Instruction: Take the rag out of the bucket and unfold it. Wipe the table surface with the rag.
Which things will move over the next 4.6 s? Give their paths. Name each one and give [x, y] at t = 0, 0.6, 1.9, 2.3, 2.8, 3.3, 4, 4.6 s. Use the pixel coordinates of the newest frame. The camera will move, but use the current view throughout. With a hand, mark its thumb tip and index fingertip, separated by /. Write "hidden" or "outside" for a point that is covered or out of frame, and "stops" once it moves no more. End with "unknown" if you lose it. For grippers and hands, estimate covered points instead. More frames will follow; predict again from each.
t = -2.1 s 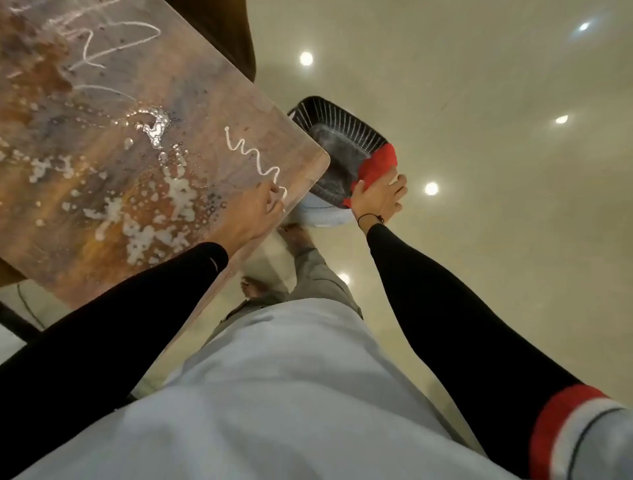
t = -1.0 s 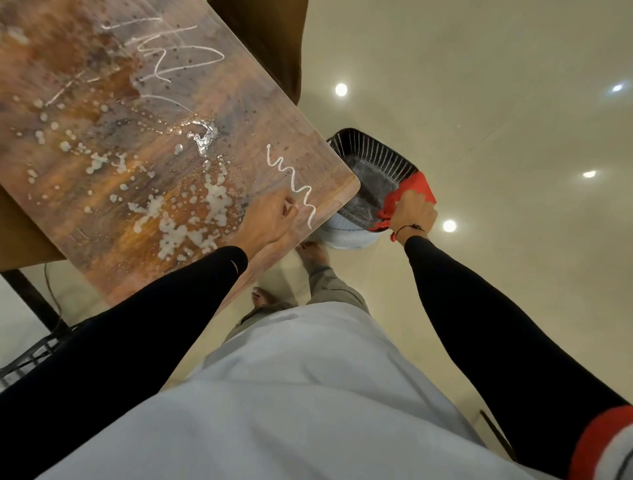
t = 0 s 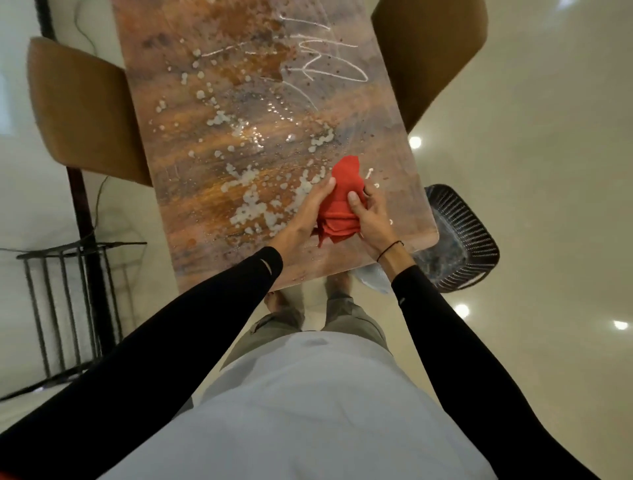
red rag: [340, 200] [248, 223] [192, 250] [168, 234] [189, 289] [204, 311] [190, 244] [209, 219]
left hand: [336, 181]/[345, 192] [244, 259]/[238, 242] [203, 254]/[196, 249] [159, 282]/[164, 276] [145, 292]/[191, 283] [141, 295]/[189, 281] [168, 282]/[191, 282] [174, 275]/[189, 280]
right hand: [348, 195]/[347, 182] [276, 233]/[273, 216] [180, 249]/[190, 241] [176, 236]/[169, 216] [191, 290]/[178, 277] [210, 312]/[193, 302] [188, 240]/[186, 225] [209, 218]/[208, 201]

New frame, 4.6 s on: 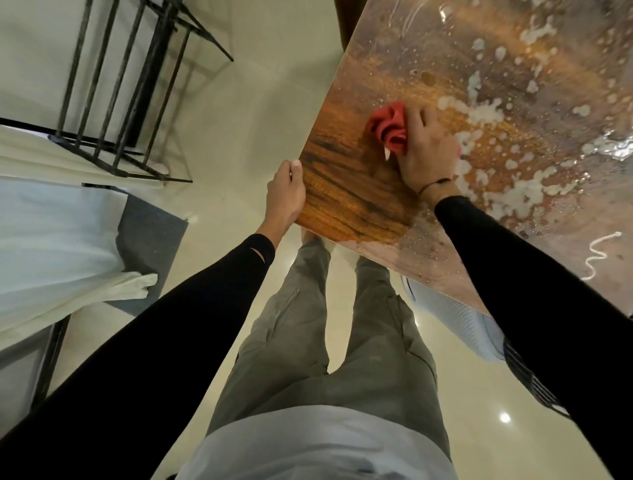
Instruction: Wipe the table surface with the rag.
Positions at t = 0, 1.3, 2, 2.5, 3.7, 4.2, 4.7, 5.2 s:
red rag: [392, 128] [363, 208] [418, 150] [373, 146] [352, 94] [343, 162] [367, 214] [385, 249]
left hand: [295, 159]/[302, 175] [307, 137]/[305, 139] [308, 111]/[311, 131] [304, 103]/[327, 126] [286, 103]/[314, 134] [278, 147]/[305, 171] [289, 211]/[306, 212] [317, 234]/[337, 232]
right hand: [396, 126]/[411, 102] [363, 211]/[367, 185] [423, 153]/[441, 128] [377, 149]/[386, 125] [355, 94]/[368, 69] [344, 161]/[349, 136] [372, 214]/[363, 188] [390, 249]/[381, 226]

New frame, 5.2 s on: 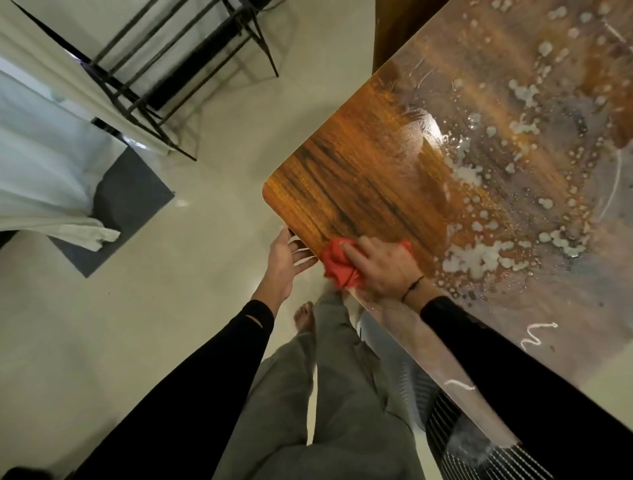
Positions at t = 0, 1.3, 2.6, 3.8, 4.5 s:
red rag: [344, 261] [374, 331] [481, 301] [487, 372] [532, 446]
left hand: [287, 226]/[307, 233] [333, 277]/[362, 277] [377, 344]/[392, 327] [411, 389]/[428, 354] [442, 396]/[468, 390]
right hand: [349, 264]/[347, 237] [377, 334]/[374, 312] [481, 306]/[501, 289] [492, 375]/[480, 352] [533, 437]/[515, 448]

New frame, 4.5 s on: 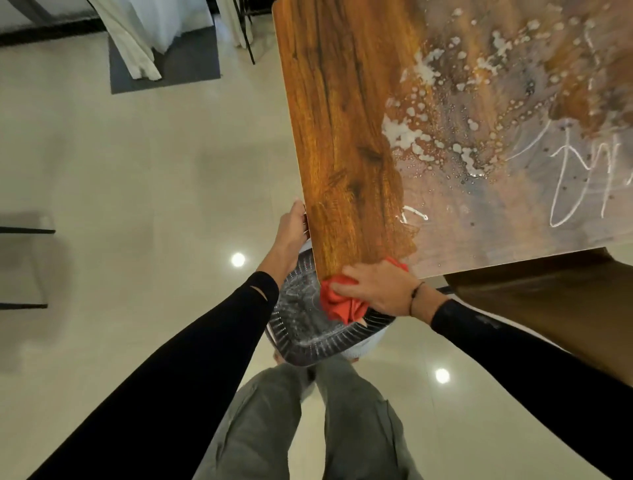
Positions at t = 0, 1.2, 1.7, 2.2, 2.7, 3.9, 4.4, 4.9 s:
red rag: [346, 298] [431, 237] [398, 249] [436, 189] [427, 157] [388, 114] [386, 127] [373, 187]
left hand: [300, 202]/[324, 213] [341, 225]/[314, 220] [373, 237]/[314, 220] [384, 245]/[333, 200] [385, 259]/[333, 198] [392, 251]/[335, 192] [390, 251]/[329, 193] [389, 251]/[316, 191]
right hand: [352, 295]/[331, 288] [439, 247]/[441, 218] [412, 260]/[405, 232] [440, 203]/[456, 180] [440, 162]/[443, 149] [396, 110]/[397, 93] [390, 126]/[390, 109] [380, 185]/[367, 171]

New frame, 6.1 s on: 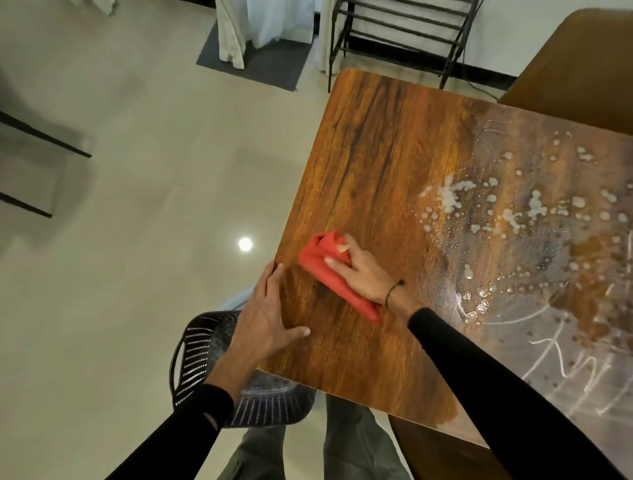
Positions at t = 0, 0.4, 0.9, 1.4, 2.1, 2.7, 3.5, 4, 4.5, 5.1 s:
red rag: [332, 269] [346, 256] [293, 286] [285, 322] [334, 345] [354, 284] [368, 139] [364, 157] [361, 146] [356, 116]
left hand: [315, 332]/[279, 262] [302, 300]/[277, 266] [233, 265]/[265, 269] [229, 260]/[276, 271] [273, 265]/[275, 268] [271, 250]/[278, 266] [280, 205]/[298, 223] [300, 173]/[311, 190] stops
right hand: [324, 260]/[329, 242] [338, 282]/[336, 246] [293, 309]/[272, 283] [291, 344]/[261, 323] [341, 366]/[310, 349] [361, 304]/[338, 284] [369, 152]/[359, 128] [367, 171]/[355, 146] [363, 162]/[350, 139] [356, 134]/[346, 108]

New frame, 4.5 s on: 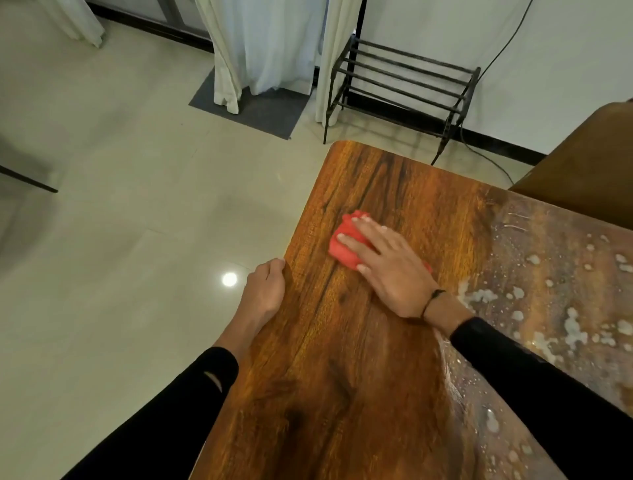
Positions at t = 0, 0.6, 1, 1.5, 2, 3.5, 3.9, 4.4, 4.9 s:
red rag: [354, 240] [349, 201] [355, 194] [362, 212] [333, 289] outside outside outside outside
left hand: [274, 259]/[291, 279] [272, 260]/[290, 281] [271, 261]/[289, 274] [254, 282]/[275, 293] [231, 316]/[268, 334] [230, 398]/[228, 361] [238, 440]/[228, 391] outside outside
right hand: [356, 261]/[341, 231] [349, 223]/[337, 190] [350, 212]/[343, 177] [354, 231]/[349, 195] [330, 312]/[317, 277] outside outside outside/[402, 452] outside

